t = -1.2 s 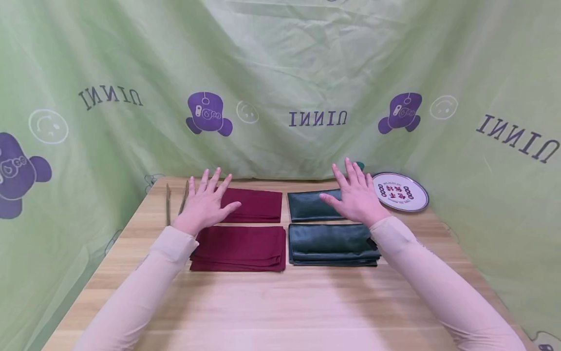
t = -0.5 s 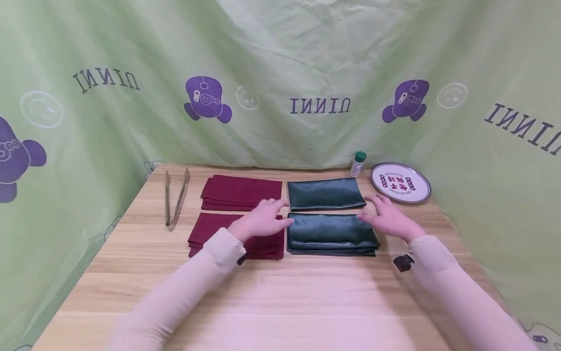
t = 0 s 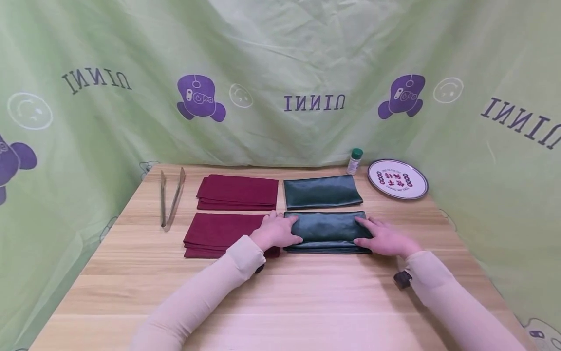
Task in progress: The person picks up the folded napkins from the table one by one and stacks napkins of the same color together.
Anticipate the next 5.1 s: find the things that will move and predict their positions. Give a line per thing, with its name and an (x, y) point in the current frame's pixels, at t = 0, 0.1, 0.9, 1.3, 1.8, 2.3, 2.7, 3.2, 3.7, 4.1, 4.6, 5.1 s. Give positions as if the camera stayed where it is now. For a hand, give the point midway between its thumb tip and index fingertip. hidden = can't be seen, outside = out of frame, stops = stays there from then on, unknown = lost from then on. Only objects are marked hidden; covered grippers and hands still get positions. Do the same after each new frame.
folded dark green satin napkin: (327, 232) (327, 232) (325, 233) (325, 201) (321, 185) (318, 188) stops
left hand: (301, 230) (301, 231) (299, 220) (297, 192) (295, 179) (282, 188) (238, 192) (186, 221) (201, 229) (197, 224) (192, 227) (192, 216)
right hand: (356, 230) (355, 231) (358, 224) (360, 191) (352, 171) (363, 183) (335, 194) (275, 230) (268, 233) (267, 232) (268, 226) (273, 213)

